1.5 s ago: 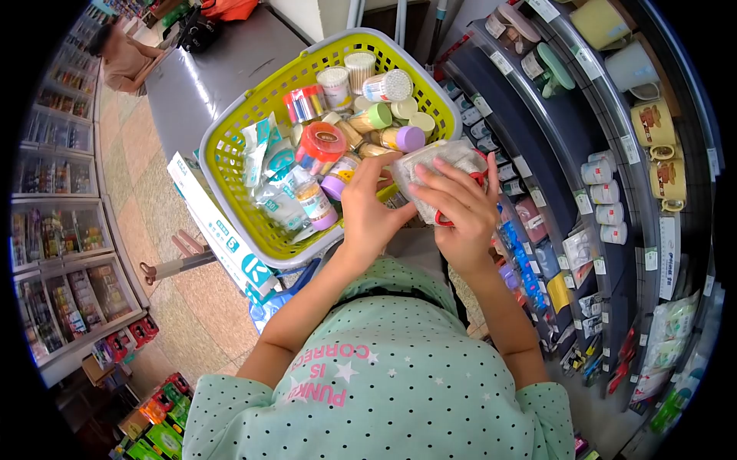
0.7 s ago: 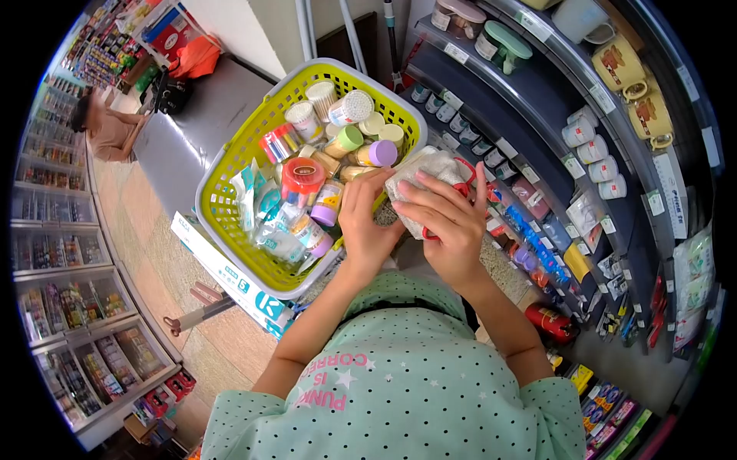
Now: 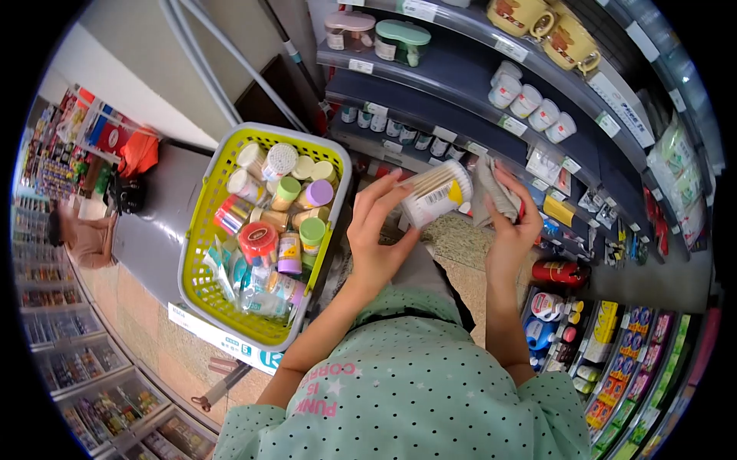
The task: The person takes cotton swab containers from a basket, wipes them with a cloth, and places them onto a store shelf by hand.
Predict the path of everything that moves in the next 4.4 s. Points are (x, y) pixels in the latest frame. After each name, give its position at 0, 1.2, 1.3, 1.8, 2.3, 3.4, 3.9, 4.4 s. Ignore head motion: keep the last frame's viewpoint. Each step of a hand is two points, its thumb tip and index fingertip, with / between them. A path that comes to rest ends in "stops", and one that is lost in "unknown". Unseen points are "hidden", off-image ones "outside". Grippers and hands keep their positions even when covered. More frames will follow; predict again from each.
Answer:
clear cotton swab container: (438, 192) (556, 240) (571, 244) (636, 270) (645, 320) (648, 344) (651, 343) (641, 348)
grey cloth with red trim: (495, 191) (583, 267) (590, 274) (638, 297) (640, 350) (648, 377) (650, 375) (655, 376)
left hand: (417, 220)/(407, 187) (546, 232)/(541, 206) (559, 245)/(560, 214) (615, 284)/(637, 252) (629, 326)/(651, 306) (630, 339)/(651, 345) (637, 342)/(644, 354) (627, 356)/(631, 366)
right hand: (484, 198)/(494, 172) (569, 263)/(585, 250) (578, 272)/(594, 260) (616, 306)/(625, 290) (624, 357)/(643, 338) (642, 376)/(660, 368) (639, 377)/(659, 366) (636, 386)/(657, 373)

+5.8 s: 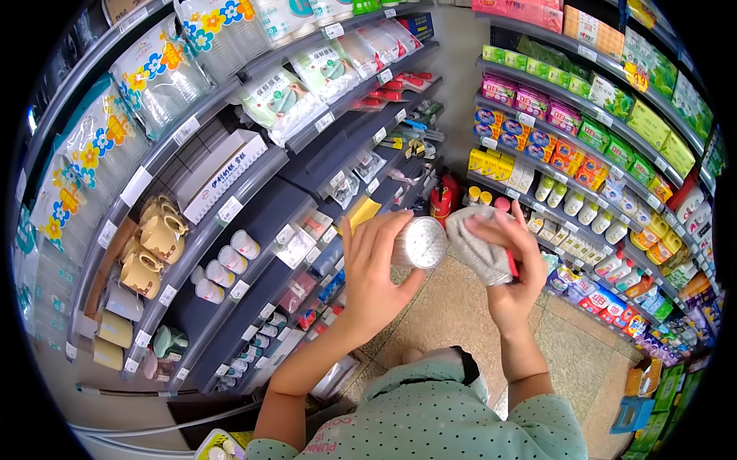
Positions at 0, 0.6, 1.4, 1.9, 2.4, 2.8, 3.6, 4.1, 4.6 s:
clear cotton swab container: (419, 244) (402, 248) (392, 250) (358, 254) (266, 311) (212, 391) outside outside outside
grey cloth with red trim: (480, 242) (437, 260) (439, 259) (431, 266) (332, 300) (239, 366) (233, 459) outside outside
left hand: (421, 266)/(409, 217) (401, 265)/(398, 224) (390, 268)/(377, 229) (372, 270)/(337, 236) (281, 333)/(242, 304) (237, 400)/(200, 407) outside outside outside
right hand: (479, 253)/(487, 214) (442, 291)/(410, 260) (447, 286)/(412, 240) (446, 279)/(431, 247) (337, 304)/(328, 291) (250, 377)/(240, 373) outside outside outside

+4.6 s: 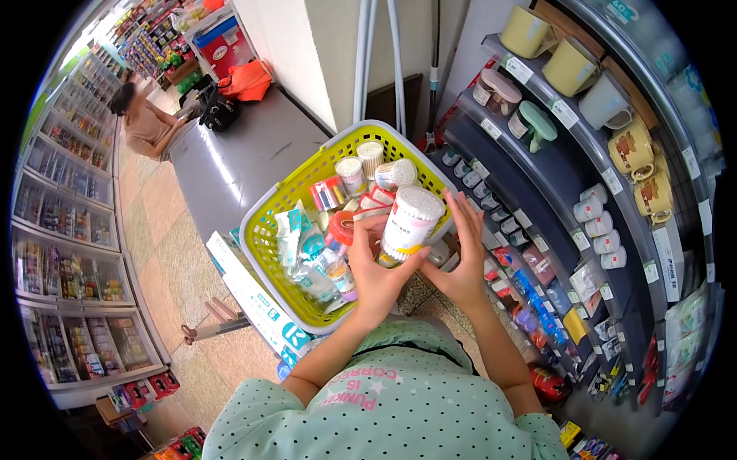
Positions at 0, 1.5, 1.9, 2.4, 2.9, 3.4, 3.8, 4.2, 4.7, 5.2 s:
clear cotton swab container: (411, 223) (591, 338) (594, 296) (598, 252) (599, 235) (603, 227) stops
left hand: (427, 250)/(390, 220) (583, 354)/(601, 325) (596, 312)/(604, 283) (596, 263)/(609, 240) (598, 245)/(607, 225) (601, 238)/(611, 217) (601, 234)/(614, 212) (600, 234)/(611, 210) (596, 231)/(609, 211) (596, 262)/(611, 236)
right hand: (417, 256)/(449, 195) (587, 352)/(617, 332) (589, 331)/(612, 312) (589, 281)/(611, 265) (583, 273)/(609, 250) (582, 283)/(607, 264) (580, 290)/(606, 270) (577, 290)/(603, 272) (575, 292)/(600, 273) (581, 294)/(606, 272)

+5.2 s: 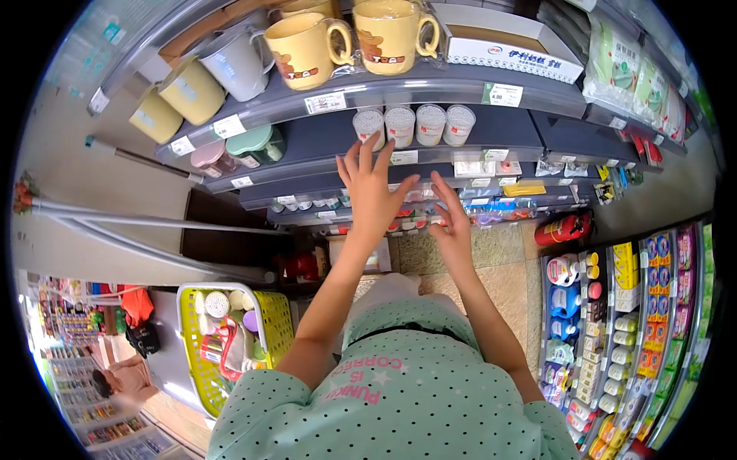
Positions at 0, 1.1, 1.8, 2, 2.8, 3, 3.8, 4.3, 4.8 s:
grey cloth with red trim: (226, 346) (226, 346) (226, 346) (226, 346) (222, 346) (223, 345) (227, 357) (233, 366) (228, 359)
left hand: (414, 178)/(393, 142) (342, 327)/(317, 314) (251, 371)/(228, 369) (259, 368)/(236, 365) (247, 365)/(234, 367) (234, 368)/(220, 372) (238, 374)/(217, 360) (246, 386)/(224, 377) (220, 356)/(191, 339)
right hand: (432, 226)/(435, 174) (369, 333)/(349, 297) (256, 356)/(236, 351) (255, 353)/(234, 351) (251, 353)/(221, 357) (237, 349)/(223, 345) (237, 367)/(227, 355) (248, 379)/(205, 363) (241, 361)/(225, 367)

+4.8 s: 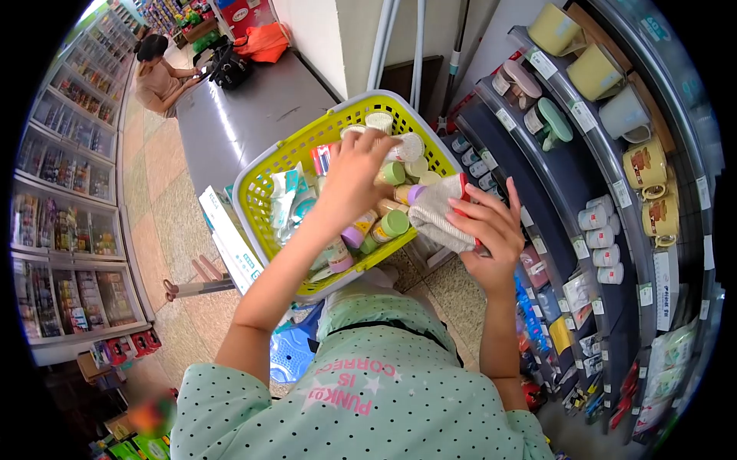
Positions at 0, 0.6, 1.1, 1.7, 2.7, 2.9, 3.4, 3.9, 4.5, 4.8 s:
grey cloth with red trim: (443, 214) (440, 242) (513, 249) (592, 333) outside outside outside outside outside outside
clear cotton swab container: (403, 147) (402, 147) (452, 170) (561, 278) (562, 455) outside stops
left hand: (385, 186)/(399, 143) (395, 165)/(412, 132) (452, 190)/(477, 151) (573, 318)/(612, 306) outside outside outside outside stops
right hand: (461, 233)/(449, 221) (440, 273)/(439, 274) (502, 264)/(505, 258) (587, 348)/(602, 345) outside outside outside outside outside outside

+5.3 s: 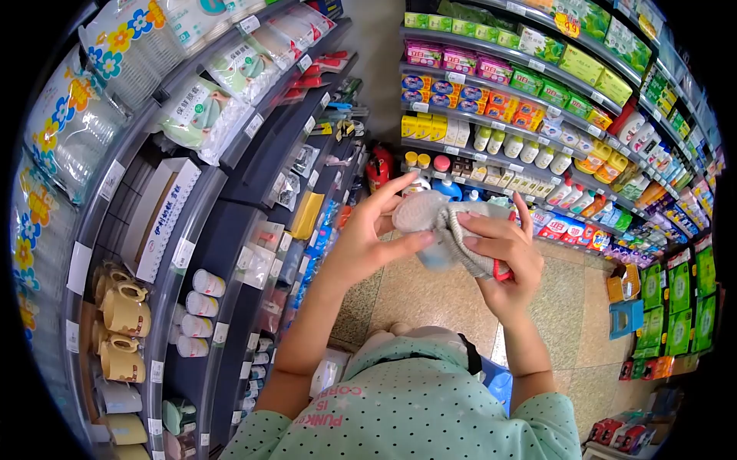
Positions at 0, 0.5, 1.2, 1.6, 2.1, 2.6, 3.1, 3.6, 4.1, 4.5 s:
grey cloth with red trim: (466, 232) (474, 243) (468, 234) (492, 220) (486, 242) (565, 233) (556, 249) (548, 248) (554, 249) (527, 243)
clear cotton swab container: (424, 227) (407, 225) (426, 210) (430, 204) (479, 200) (506, 208) (522, 206) (516, 212) (519, 215) (520, 204)
left hand: (432, 241)/(423, 187) (408, 260)/(414, 195) (419, 235)/(420, 194) (418, 230)/(418, 203) (466, 236)/(455, 208) (482, 230)/(479, 218) (502, 218)/(496, 169) (499, 217)/(484, 172) (497, 232)/(495, 176) (490, 239)/(504, 195)
right hand: (466, 250)/(467, 246) (475, 276)/(463, 277) (455, 262)/(450, 256) (469, 244)/(466, 236) (452, 278)/(456, 273) (550, 248)/(554, 233) (542, 252)/(557, 240) (534, 252)/(547, 242) (537, 255)/(548, 249) (493, 271)/(500, 274)

